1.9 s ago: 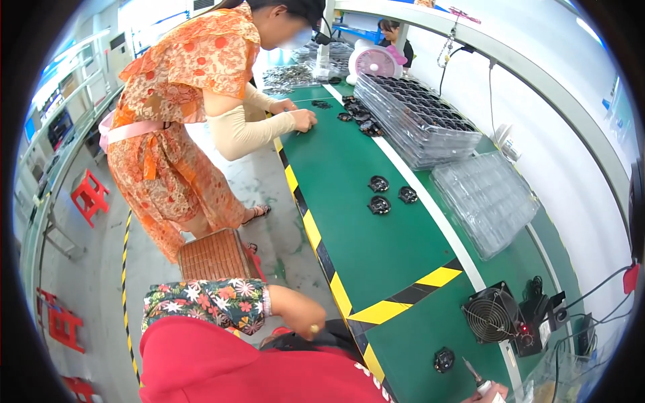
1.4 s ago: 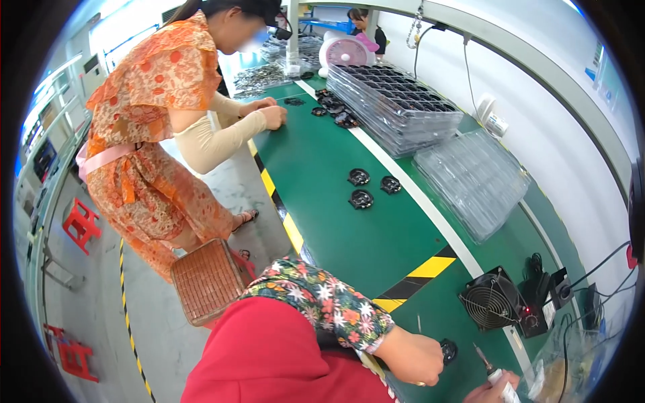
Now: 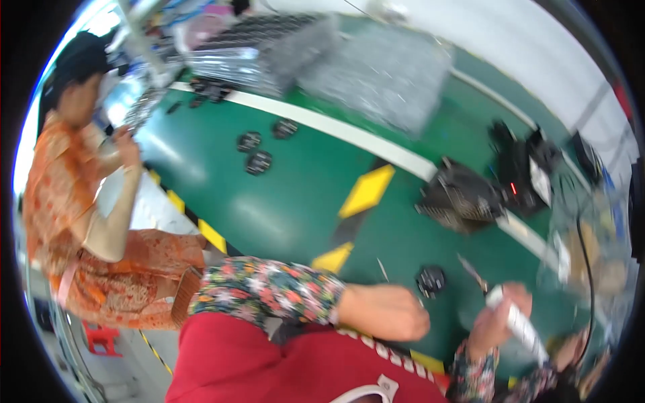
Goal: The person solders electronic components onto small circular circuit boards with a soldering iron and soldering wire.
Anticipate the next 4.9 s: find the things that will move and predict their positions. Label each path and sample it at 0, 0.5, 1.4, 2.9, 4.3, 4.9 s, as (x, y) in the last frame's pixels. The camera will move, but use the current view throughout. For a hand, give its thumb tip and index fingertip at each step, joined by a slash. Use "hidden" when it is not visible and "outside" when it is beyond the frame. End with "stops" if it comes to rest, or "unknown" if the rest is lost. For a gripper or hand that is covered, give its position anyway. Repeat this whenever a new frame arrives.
soldering iron with white wrapped handle: (514, 318) (515, 306) (521, 305) (515, 310) (526, 306) (517, 310)
yellow-handled pointed tool: (398, 300) (367, 257) (403, 265) (397, 268) (424, 279) (414, 294)
round black circuit board housing: (430, 280) (430, 280) (439, 270) (437, 273) hidden (432, 275)
left hand: (410, 330)/(418, 322) (401, 266)/(411, 256) (426, 281)/(440, 265) (420, 286)/(431, 275) (451, 310)/(446, 300) (440, 332)/(425, 315)
right hand: (506, 302)/(512, 292) (513, 292)/(514, 285) (515, 285)/(520, 282) (511, 288)/(514, 287) (531, 284)/(527, 285) (515, 294)/(517, 291)

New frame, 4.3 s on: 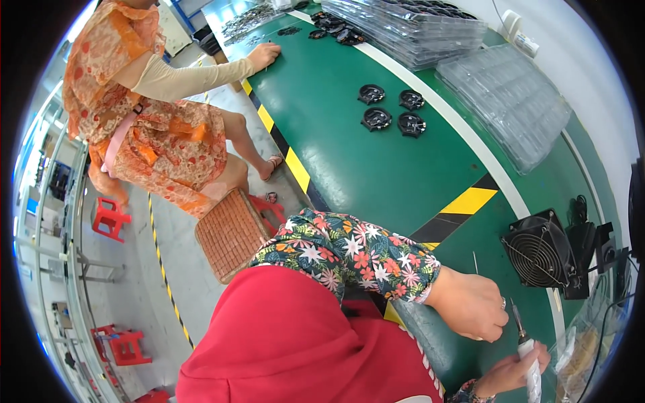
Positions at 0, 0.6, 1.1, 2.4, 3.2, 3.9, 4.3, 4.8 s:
soldering iron with white wrapped handle: (530, 365) (522, 365) (521, 364) (523, 355) (517, 353) (516, 355) (516, 360) (522, 358)
yellow-handled pointed tool: (478, 300) (467, 310) (463, 312) (500, 307) (494, 303) (494, 303) (495, 315) (507, 315)
left hand: (484, 338)/(485, 327) (468, 353)/(466, 332) (465, 354)/(463, 332) (491, 340)/(496, 304) (503, 324)/(491, 303) (506, 320)/(495, 304) (505, 331)/(495, 312) (510, 334)/(500, 311)
right hand: (543, 349)/(539, 348) (529, 350)/(531, 349) (530, 345)/(530, 345) (522, 338)/(522, 338) (512, 330)/(514, 332) (510, 329)/(511, 337) (515, 340)/(513, 346) (526, 337)/(521, 339)

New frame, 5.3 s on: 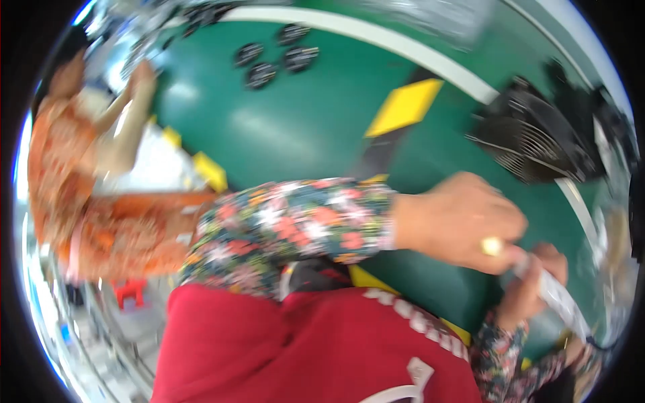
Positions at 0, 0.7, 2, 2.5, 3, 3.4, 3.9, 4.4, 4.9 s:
soldering iron with white wrapped handle: (549, 289) (538, 284) (542, 285) (539, 288) (539, 288) (539, 287) (541, 286) (536, 293) (538, 291)
yellow-handled pointed tool: (492, 245) (454, 239) (465, 225) (463, 225) (467, 221) (469, 223) (474, 221) (477, 221) (480, 219)
left hand: (512, 263)/(492, 239) (484, 257)/(468, 240) (499, 240)/(477, 231) (499, 239)/(478, 230) (503, 238)/(480, 227) (505, 239)/(481, 226) (507, 238)/(484, 227) (510, 236)/(487, 225) (514, 232)/(489, 225)
right hand: (536, 260)/(536, 267) (514, 249)/(522, 259) (526, 252)/(528, 262) (518, 254)/(527, 265) (518, 254)/(527, 265) (519, 253)/(526, 266) (520, 255)/(525, 266) (520, 262)/(525, 271) (519, 261)/(524, 267)

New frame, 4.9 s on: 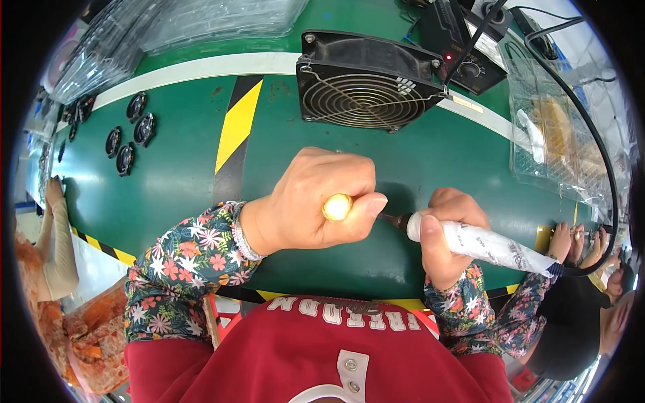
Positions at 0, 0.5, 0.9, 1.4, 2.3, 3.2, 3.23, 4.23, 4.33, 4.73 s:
soldering iron with white wrapped handle: (463, 239) (454, 247) (452, 247) (477, 240) (489, 212) (456, 222) (458, 223) (456, 220) (456, 221) (458, 215)
yellow-handled pointed tool: (338, 207) (334, 211) (331, 215) (295, 213) (376, 238) (347, 239) (349, 241) (350, 237) stops
round black circuit board housing: (372, 199) (372, 199) (372, 199) (357, 196) hidden hidden hidden hidden hidden hidden
right hand: (423, 218)/(433, 221) (412, 224)/(427, 228) (409, 224)/(424, 226) (440, 215)/(457, 203) (469, 187)/(471, 186) (428, 210)/(436, 202) (429, 210)/(437, 202) (431, 200)/(431, 198) (433, 202)/(437, 197) (435, 198)/(442, 192)

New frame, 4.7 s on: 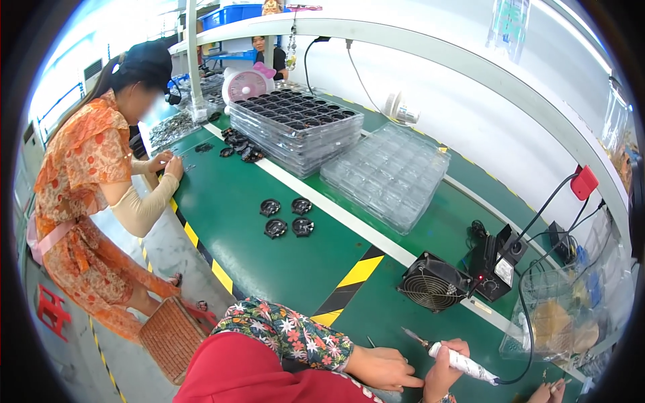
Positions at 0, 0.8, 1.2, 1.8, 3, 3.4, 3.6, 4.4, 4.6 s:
soldering iron with white wrapped handle: (457, 361) (443, 354) (442, 357) (461, 362) (461, 364) (461, 367) (460, 370) (467, 372) (464, 366)
yellow-handled pointed tool: (382, 362) (375, 354) (377, 357) (363, 350) (320, 299) (347, 322) (350, 332) (400, 349) (396, 326)
round black circuit board housing: (303, 227) (303, 227) (303, 227) (303, 227) (362, 295) (393, 331) (394, 337) (404, 334) (407, 333)
left hand: (402, 390)/(423, 383) (389, 389)/(403, 383) (386, 390)/(408, 379) (380, 371)/(396, 368) (352, 310)/(362, 300) (379, 344)/(392, 334) (387, 351)/(397, 339) (421, 361)/(424, 341) (415, 346)/(410, 329)
right hand: (447, 349)/(451, 347) (426, 342)/(430, 342) (425, 344)/(431, 345) (446, 350)/(450, 348) (447, 352)/(451, 348) (447, 353)/(450, 350) (449, 357)/(452, 354) (455, 357)/(459, 356) (450, 351)/(452, 352)

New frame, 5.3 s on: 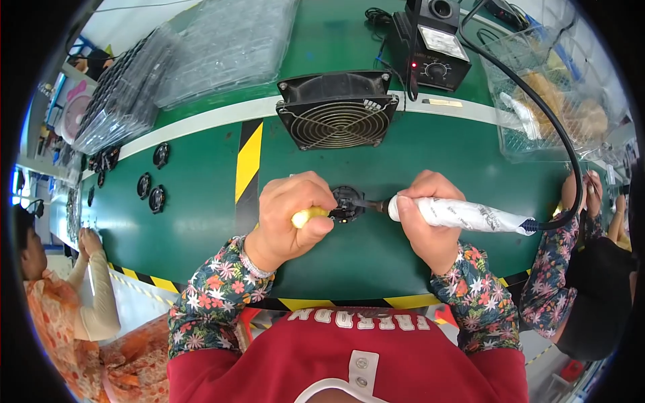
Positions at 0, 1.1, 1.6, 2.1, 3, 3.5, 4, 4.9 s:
soldering iron with white wrapped handle: (444, 212) (441, 213) (433, 216) (430, 222) (434, 223) (453, 220) (462, 213) (466, 223)
yellow-handled pointed tool: (310, 215) (305, 225) (301, 226) (301, 225) (310, 222) (346, 213) (353, 210) (356, 216)
left hand: (336, 225)/(331, 205) (336, 223)/(327, 215) (334, 214)/(329, 215) (334, 212)/(330, 213) (340, 208)/(332, 210) (372, 206)/(339, 209) (378, 208)/(346, 206) (380, 214)/(348, 216)
right hand: (403, 199)/(411, 202) (399, 203)/(408, 200) (389, 207)/(403, 203) (386, 209)/(400, 207) (388, 208)/(401, 207) (411, 202)/(423, 206) (415, 195)/(426, 198) (436, 199)/(443, 202)

